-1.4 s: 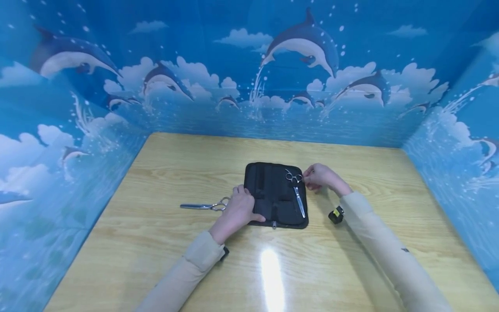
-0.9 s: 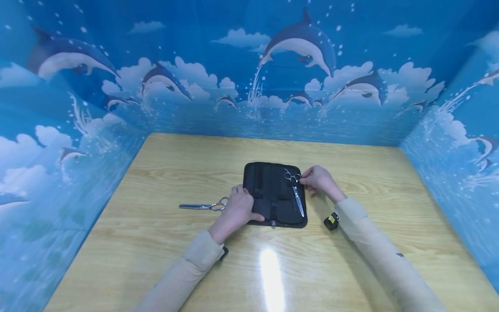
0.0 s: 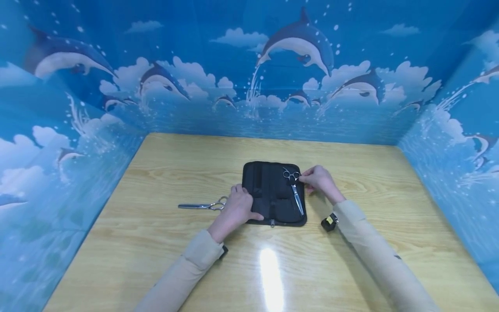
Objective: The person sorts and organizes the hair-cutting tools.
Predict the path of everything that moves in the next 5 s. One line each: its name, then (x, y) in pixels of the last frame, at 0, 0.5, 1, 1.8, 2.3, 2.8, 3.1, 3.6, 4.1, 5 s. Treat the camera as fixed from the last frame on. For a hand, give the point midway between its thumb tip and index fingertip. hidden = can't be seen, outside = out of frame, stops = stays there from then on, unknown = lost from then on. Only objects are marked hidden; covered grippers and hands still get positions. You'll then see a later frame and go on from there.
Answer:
silver thinning shears: (207, 206) (207, 206) (207, 206) (207, 206) (207, 206) (214, 207) (210, 206) (212, 206) (210, 202) (260, 212)
left hand: (253, 209) (252, 207) (253, 208) (253, 208) (253, 206) (225, 198) (208, 209) (208, 209) (206, 208) (256, 211)
right hand: (301, 179) (299, 178) (299, 181) (298, 179) (298, 183) (301, 190) (301, 194) (301, 195) (300, 195) (272, 202)

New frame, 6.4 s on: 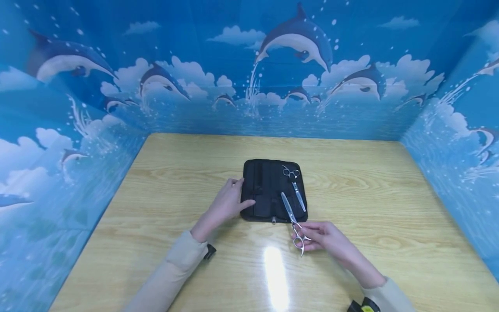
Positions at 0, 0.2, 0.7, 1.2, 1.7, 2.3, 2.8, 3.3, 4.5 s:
silver thinning shears: (292, 218) (293, 222) (290, 220) (288, 211) (286, 211) (285, 208) (283, 202) (284, 202) (282, 189)
right hand: (297, 229) (299, 232) (294, 235) (291, 229) (289, 227) (289, 219) (290, 218) (282, 223) (282, 209)

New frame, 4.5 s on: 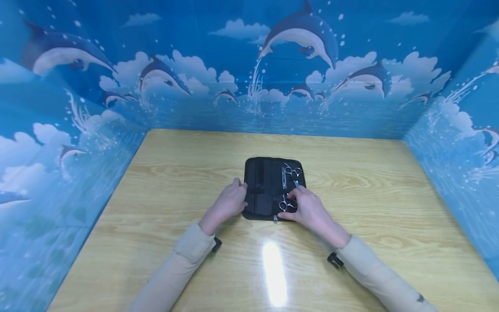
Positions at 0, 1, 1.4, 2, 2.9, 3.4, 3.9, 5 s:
black zippered scissors case: (275, 189) (275, 190) (276, 189) (276, 190) (282, 189) (286, 187) (284, 187) (279, 183)
left hand: (246, 193) (246, 194) (246, 193) (243, 185) (272, 175) (295, 203) (297, 209) (264, 198)
right hand: (284, 207) (288, 200) (307, 185) (306, 190) (299, 196) (302, 192) (302, 190) (301, 176)

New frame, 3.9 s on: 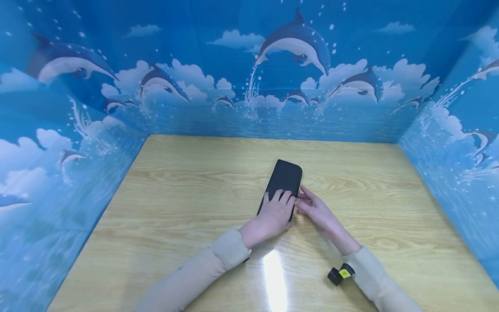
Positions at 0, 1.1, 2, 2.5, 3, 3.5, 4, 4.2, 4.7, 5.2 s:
black zippered scissors case: (281, 190) (276, 186) (271, 187) stops
left hand: (293, 212) (261, 201) (236, 173) (234, 173) (229, 181) (228, 189) (232, 198) (236, 201) (247, 205) (256, 204)
right hand: (299, 193) (297, 180) (290, 184) (287, 188) stops

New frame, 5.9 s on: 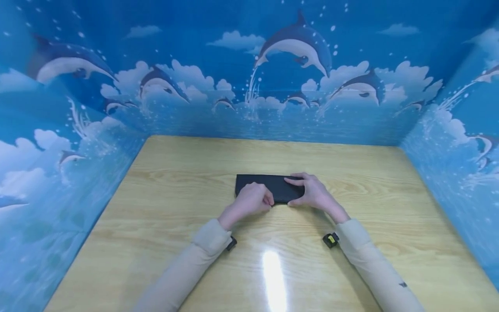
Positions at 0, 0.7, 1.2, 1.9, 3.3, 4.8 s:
left hand: (270, 206) (272, 208) (272, 199) (272, 188) stops
right hand: (286, 191) (277, 203) (274, 202) (282, 205) (308, 200) (306, 184)

